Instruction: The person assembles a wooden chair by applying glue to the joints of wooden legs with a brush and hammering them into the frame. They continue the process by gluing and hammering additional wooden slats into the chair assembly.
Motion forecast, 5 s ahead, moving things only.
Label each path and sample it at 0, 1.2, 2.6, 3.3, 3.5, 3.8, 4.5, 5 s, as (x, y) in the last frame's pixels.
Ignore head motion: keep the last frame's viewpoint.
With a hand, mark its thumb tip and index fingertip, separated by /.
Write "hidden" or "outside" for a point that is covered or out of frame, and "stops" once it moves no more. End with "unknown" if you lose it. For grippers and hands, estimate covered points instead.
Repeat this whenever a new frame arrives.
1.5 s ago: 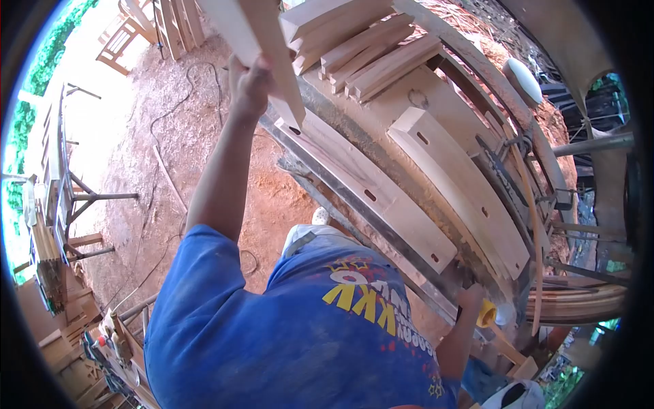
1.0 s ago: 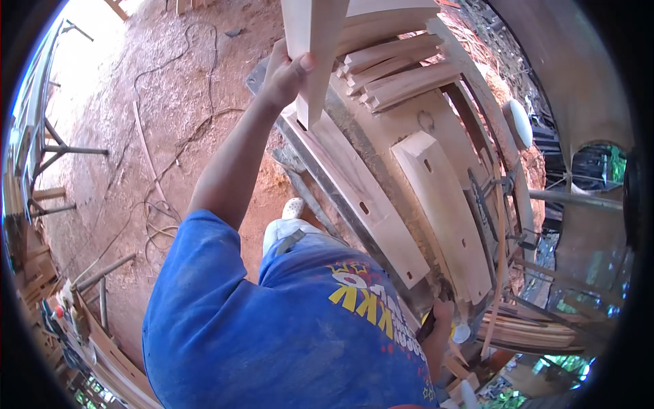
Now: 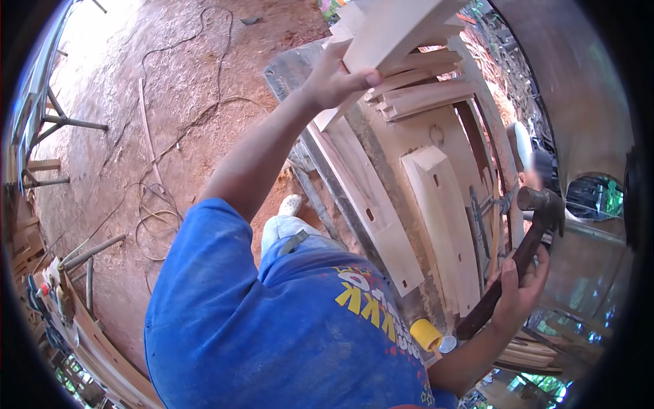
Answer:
claw hammer: (521, 261) hidden (613, 101) (621, 161) (615, 162) (586, 67) hidden hidden
wide curved wooden rail: (380, 46) (392, 28) (385, 42) (379, 49) (380, 49) (380, 47) (387, 41) (386, 41)
left hand: (382, 78)/(381, 58) (383, 74)/(384, 48) (382, 82)/(383, 54) (376, 83)/(378, 61) (376, 84)/(376, 64) (385, 84)/(385, 55) (406, 70)/(404, 39) (406, 72)/(404, 42)

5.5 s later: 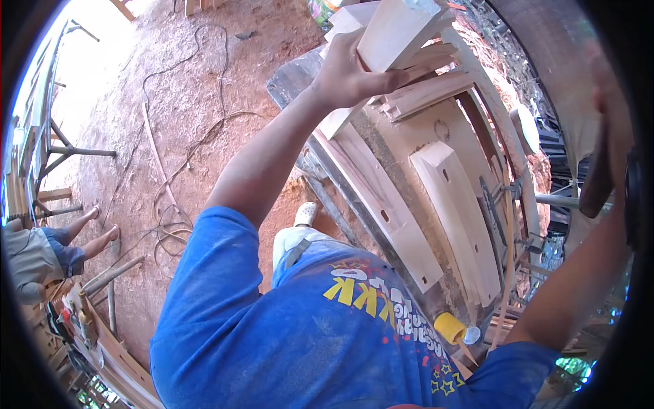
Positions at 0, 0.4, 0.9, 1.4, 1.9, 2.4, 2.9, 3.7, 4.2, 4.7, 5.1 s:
claw hammer: (603, 153) (601, 92) (605, 106) (599, 161) (557, 64) (421, 257) (364, 301) (242, 198) (267, 128) (267, 123) (273, 116)
wide curved wooden rail: (380, 51) (380, 54) (380, 52) (382, 53) (381, 53) (383, 64) stops
left hand: (404, 80)/(396, 52) (402, 82)/(395, 56) (400, 81)/(397, 62) (404, 82)/(399, 54) (401, 82)/(397, 54) (305, 139)/(324, 97) (305, 130)/(335, 114) (300, 134)/(343, 122) (302, 134)/(335, 122) stops

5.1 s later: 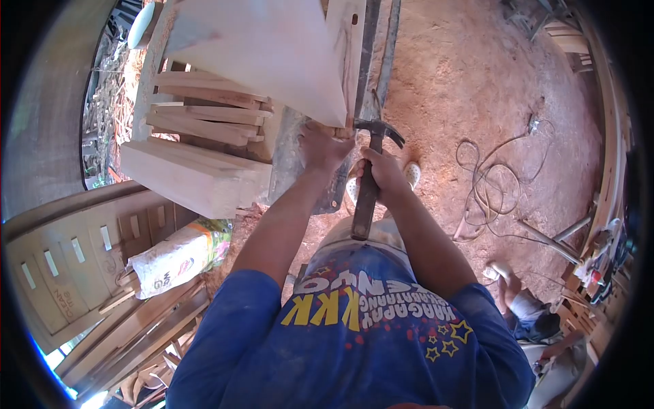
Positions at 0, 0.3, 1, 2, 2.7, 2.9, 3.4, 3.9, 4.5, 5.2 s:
claw hammer: (370, 176) (381, 169) (369, 172) (438, 187) (501, 224) (516, 186) (508, 137) (478, 59) (432, 16) (359, 121)
wide curved wooden rail: (281, 56) (281, 56) (281, 56) (281, 56) (281, 56) (281, 56) (281, 56) (281, 56) (261, 74) (282, 94)
left hand: (351, 140)/(319, 120) (349, 140)/(320, 119) (345, 142)/(305, 123) (343, 141)/(304, 123) (348, 139)/(321, 122) (345, 140)/(321, 125) (346, 140)/(320, 126) (349, 144)/(322, 136) (333, 139)/(322, 151) (340, 151)/(298, 147)
right hand: (363, 148)/(363, 155) (381, 145)/(380, 151) (357, 151)/(357, 154) (432, 172)/(432, 174) (495, 218)/(497, 219) (509, 179)/(512, 179) (500, 134)/(502, 132) (494, 76)/(496, 78) (449, 18)/(441, 12) (366, 129)/(348, 116)

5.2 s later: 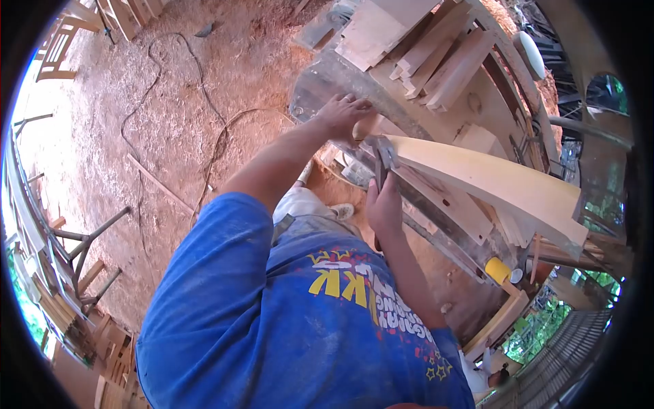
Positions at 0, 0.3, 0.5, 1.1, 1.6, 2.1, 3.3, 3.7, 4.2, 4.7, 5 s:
claw hammer: (381, 179) (377, 175) (379, 174) (402, 262) (474, 268) (486, 250) (481, 258) stops
wide curved wooden rail: (485, 179) (485, 177) (489, 180) (489, 160) (413, 126) stops
narrow wooden slat with tenons: (460, 70) (460, 70) (460, 70) (460, 70) (460, 70) (460, 70) (496, 121) (509, 204) (502, 202) stops
wooden glue applicator stick: (511, 288) (511, 288) (511, 288) (511, 288) (511, 288) (511, 288) hidden (505, 281) (510, 288) (516, 296) (519, 301)
left hand: (352, 144)/(374, 109) (353, 143)/(374, 109) (352, 145)/(375, 111) (363, 147)/(377, 113) (360, 161)/(344, 141) (442, 207)/(437, 201) (495, 166)/(488, 157) (508, 247)/(504, 229) (495, 244)/(488, 237) (490, 246)/(479, 246) (499, 241)/(491, 233)
right hand: (372, 182)/(387, 170) (370, 176)/(383, 170) (373, 178)/(386, 172) (398, 271)/(403, 269) (472, 272)/(474, 273) (486, 254)/(492, 253) (523, 291)/(523, 291) (508, 281)/(512, 280) (507, 284)/(511, 284) (512, 289)/(513, 291) (523, 315)/(524, 315)

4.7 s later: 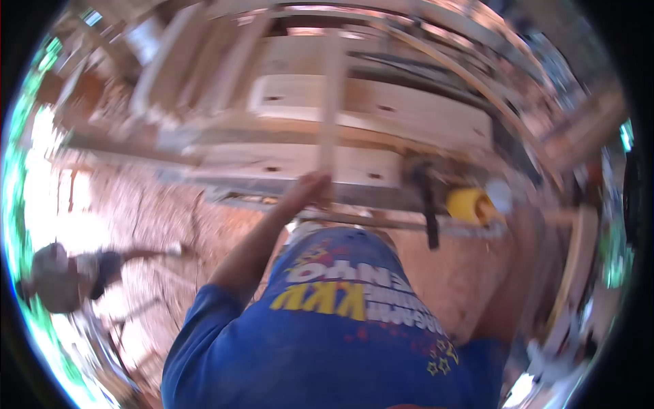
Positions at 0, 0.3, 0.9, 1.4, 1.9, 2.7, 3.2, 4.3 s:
narrow wooden slat with tenons: (330, 115) (329, 115) (318, 67) (213, 31) (207, 32) (210, 30) (210, 33) (225, 26)
wooden glue applicator stick: (508, 221) (514, 225) (460, 187) (375, 143) (389, 163) (395, 144) (390, 152) (415, 162)
left hand: (328, 174)/(330, 186) (332, 159)/(332, 160) (330, 77)/(338, 71) (175, 13)/outside (165, 17)/outside (164, 17)/outside (169, 20)/outside outside
right hand: (511, 216)/(516, 216) (539, 244)/(544, 242) (474, 232)/(474, 222) (411, 198)/(408, 173) (449, 205)/(443, 185) (429, 189)/(425, 171) (426, 187)/(422, 171) (432, 196)/(439, 174)

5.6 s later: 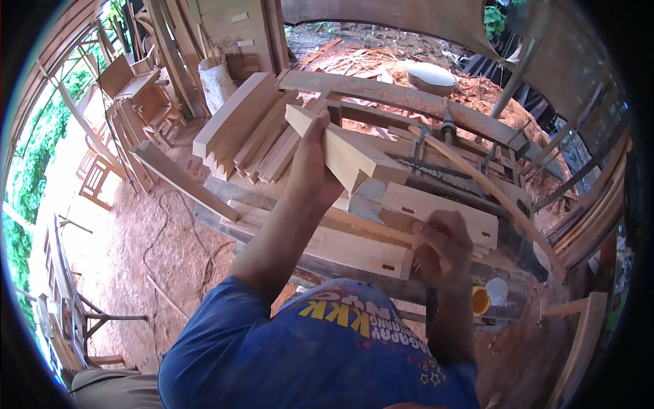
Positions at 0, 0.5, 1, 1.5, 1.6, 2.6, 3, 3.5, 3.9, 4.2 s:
narrow wooden slat with tenons: (345, 151) (339, 142) (343, 99) (340, 105) (337, 104) (294, 101) (261, 110) (335, 191) (341, 220) (348, 221)
wooden glue applicator stick: (393, 218) (383, 219) (439, 194) (412, 182) (413, 182) (473, 215) (453, 227) (443, 176) (451, 188) (445, 198)
left hand: (326, 112)/(343, 110) (319, 109)/(338, 109) (307, 91)/(328, 69) (304, 95)/(335, 68) (305, 95)/(334, 67) (287, 94)/(306, 62) (261, 110)/(281, 89) (335, 196)/(356, 178) (351, 224)/(365, 201) (359, 226)/(369, 205)
right hand: (420, 237)/(417, 224) (414, 237)/(408, 227) (434, 241)/(435, 207) (412, 247)/(418, 213) (415, 248)/(421, 214) (463, 255)/(469, 237) (451, 258)/(454, 242) (454, 208)/(458, 184) (462, 223)/(462, 201) (459, 231)/(459, 209)

